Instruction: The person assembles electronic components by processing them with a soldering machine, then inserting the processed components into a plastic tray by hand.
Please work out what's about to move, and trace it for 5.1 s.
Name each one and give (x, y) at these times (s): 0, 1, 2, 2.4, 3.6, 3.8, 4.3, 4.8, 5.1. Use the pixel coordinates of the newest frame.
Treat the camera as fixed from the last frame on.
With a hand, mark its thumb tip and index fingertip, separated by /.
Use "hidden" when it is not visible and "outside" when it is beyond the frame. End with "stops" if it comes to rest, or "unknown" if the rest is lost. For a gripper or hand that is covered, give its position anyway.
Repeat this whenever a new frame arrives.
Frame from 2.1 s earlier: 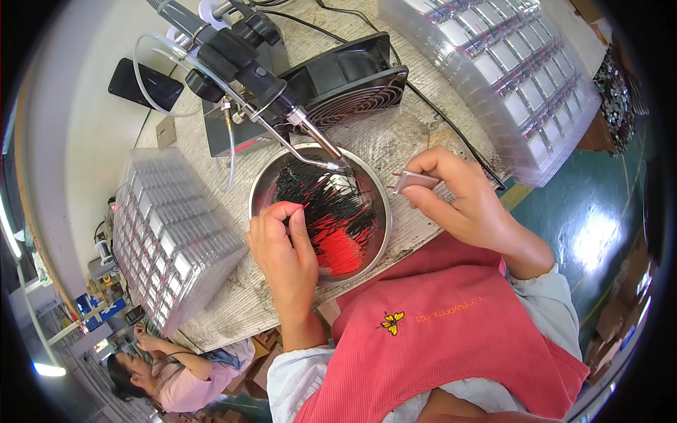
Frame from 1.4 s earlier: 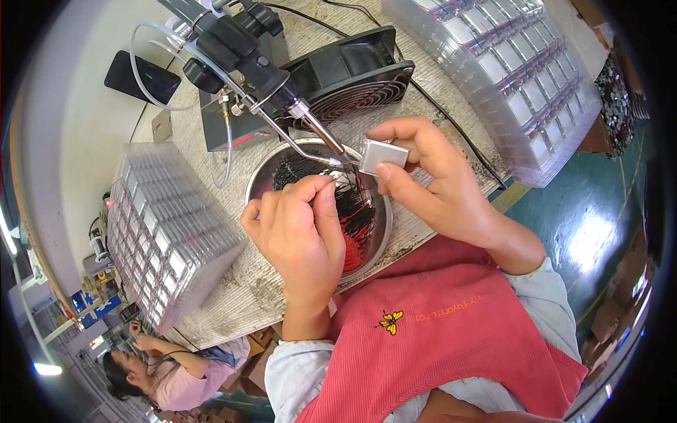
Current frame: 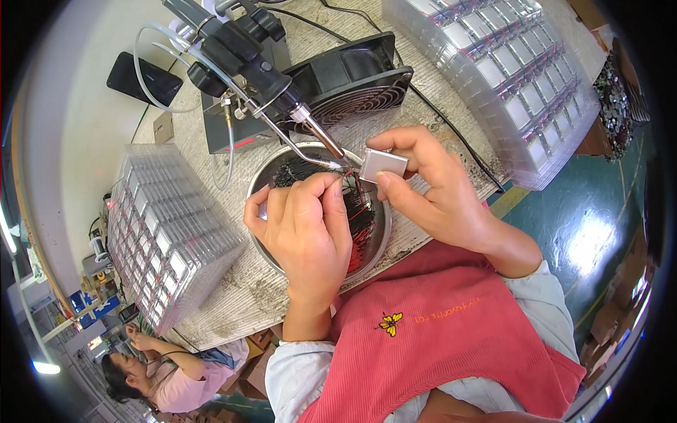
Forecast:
silver pouch battery cell: (384, 167) (385, 168) (377, 177) (379, 178) (380, 179) (378, 178) (382, 179) (379, 182) (386, 182)
pair of thin red and black wires: (346, 176) (348, 175) (348, 176) (350, 176) (353, 178) (350, 178) (354, 178) (352, 181) (353, 197)
left hand: (333, 182)/(330, 182) (333, 183)/(330, 182) (340, 182)/(332, 176) (340, 179)/(334, 178) (343, 181)/(336, 178) (340, 180)/(335, 178) (346, 181)/(339, 177) (345, 183)/(337, 180) (333, 192)/(328, 191)
right hand: (383, 179)/(376, 142) (383, 181)/(377, 143) (376, 189)/(375, 155) (378, 190)/(375, 155) (380, 189)/(377, 158) (381, 187)/(375, 157) (383, 189)/(378, 160) (380, 191)/(377, 160) (390, 193)/(388, 167)

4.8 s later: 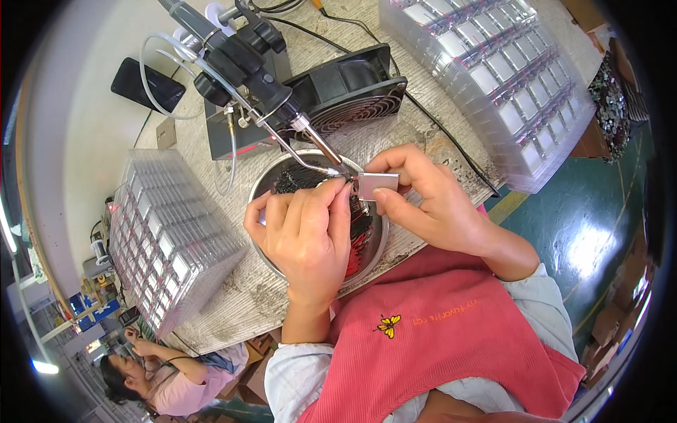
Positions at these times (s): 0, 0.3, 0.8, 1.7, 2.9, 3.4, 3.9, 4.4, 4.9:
silver pouch battery cell: (378, 187) (384, 188) (588, 106) (563, 93) hidden hidden hidden hidden hidden
clear plastic tray of battery cells: (512, 74) (512, 74) (512, 74) (512, 74) (519, 63) (539, 62) (603, 84) (141, 291) (126, 260)
pair of thin red and black wires: (352, 186) (352, 202) hidden hidden hidden hidden hidden hidden hidden
left hand: (345, 189)/(338, 185) (334, 197)/(328, 196) (366, 224)/(360, 221) (486, 210)/(476, 155) (482, 157)/(474, 135) (471, 58)/(458, 34) (429, 174)/(509, 81) (141, 359)/(123, 315) (139, 339)/(132, 322)
right hand: (378, 196)/(376, 166) (389, 198)/(386, 173) (590, 111)/(593, 108) (570, 93)/(573, 95) (588, 89)/(576, 79) (608, 85)/(602, 64) unknown

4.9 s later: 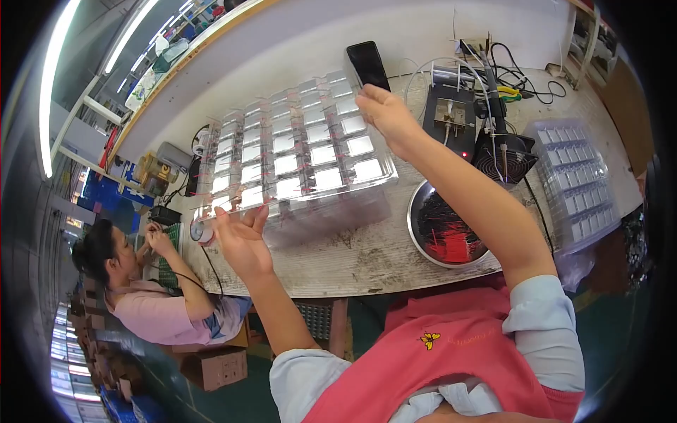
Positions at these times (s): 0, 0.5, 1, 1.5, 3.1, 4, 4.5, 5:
clear plastic tray of battery cells: (291, 148) (292, 154) (296, 161) (297, 163) (303, 157) stops
left hand: (218, 213)/(221, 199) (228, 203)/(229, 195) (223, 223)/(219, 209) (194, 280)/(189, 264) (437, 222)/(433, 201) (441, 236)/(446, 222) stops
right hand: (352, 99)/(357, 90) (352, 126)/(362, 108) (346, 128)/(361, 111) (345, 123)/(364, 115) (544, 139)/(541, 135) (539, 230)/(549, 225) (534, 235)/(544, 230) (532, 235)/(541, 233)

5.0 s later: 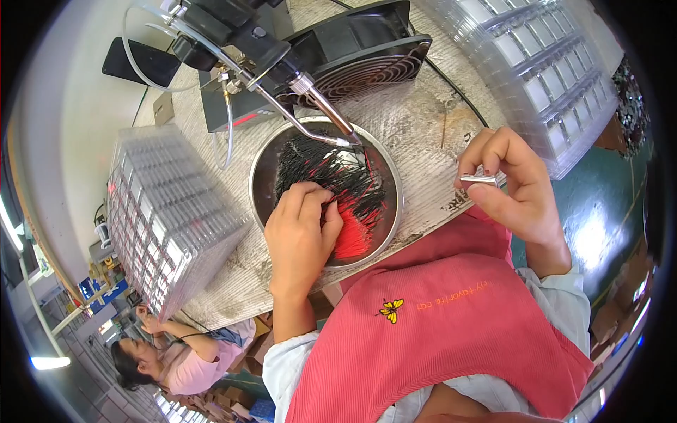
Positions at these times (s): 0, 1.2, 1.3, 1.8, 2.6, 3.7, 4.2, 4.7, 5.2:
silver pouch battery cell: (479, 180) (460, 172) (460, 172) (437, 160) (398, 176) (388, 203) (418, 154) (397, 140) (396, 141)
small bunch of red and black wires: (330, 201) (317, 188) (318, 188) (323, 179) (341, 183) (321, 200) (345, 180) (345, 175) (344, 167)
left hand: (331, 207)/(326, 197) (309, 197)/(305, 193) (309, 196)/(305, 192) (316, 183)/(311, 177) (337, 193)/(332, 189) (316, 211)/(311, 207) (338, 194)/(333, 189) (337, 188)/(334, 185) (339, 181)/(335, 180)
right hand: (469, 192)/(488, 180) (447, 182)/(451, 170) (445, 181)/(450, 170) (427, 171)/(423, 154) (398, 183)/(392, 168) (381, 211)/(382, 192) (410, 164)/(406, 141) (391, 152)/(388, 117) unknown

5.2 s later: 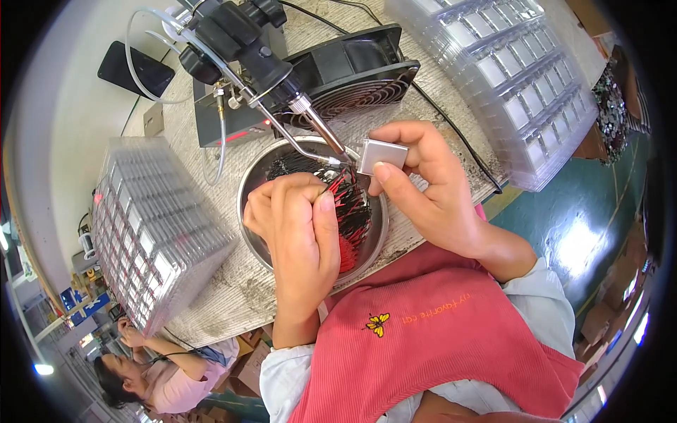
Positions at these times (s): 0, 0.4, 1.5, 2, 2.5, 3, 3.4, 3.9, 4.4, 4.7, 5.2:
silver pouch battery cell: (384, 160) (384, 160) (385, 161) (388, 163) (379, 171) (382, 172) (383, 171) (383, 175) (384, 175) (414, 157) outside
small bunch of red and black wires: (333, 185) (336, 184) (341, 181) (314, 184) (318, 178) (319, 175) (321, 173) (320, 175) (323, 175) (319, 176) (313, 181)
left hand: (328, 198)/(324, 198) (331, 194)/(328, 197) (334, 195)/(330, 195) (310, 196)/(306, 197) (316, 190)/(311, 192) (317, 187)/(314, 189) (318, 185)/(316, 187) (319, 185)/(315, 188) (319, 186)/(315, 188) (314, 188)/(311, 188) (306, 193)/(305, 194)

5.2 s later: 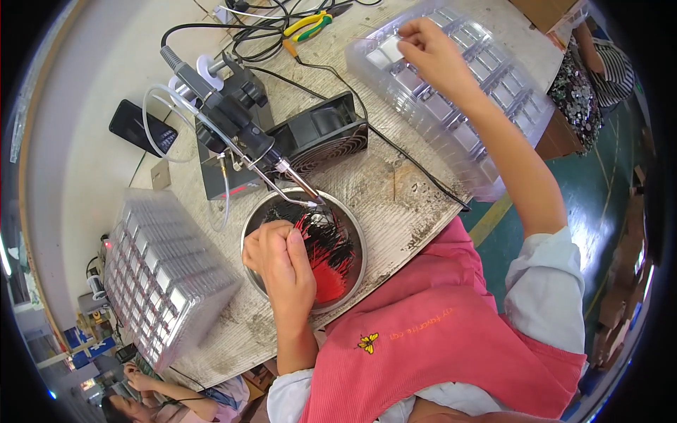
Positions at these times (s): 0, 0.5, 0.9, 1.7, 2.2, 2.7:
silver pouch battery cell: (392, 49) (377, 57) stops
silver pouch battery cell: hidden hidden hidden (364, 210) (355, 196) (354, 196)
small bunch of red and black wires: (300, 224) (299, 229) (297, 233) (324, 230) (318, 220) (318, 218)
right hand: (400, 45)/(402, 37) (395, 46)/(396, 37) (390, 48)/(403, 42) (363, 221)/(358, 201) (354, 208)/(348, 182) (354, 208)/(347, 182)

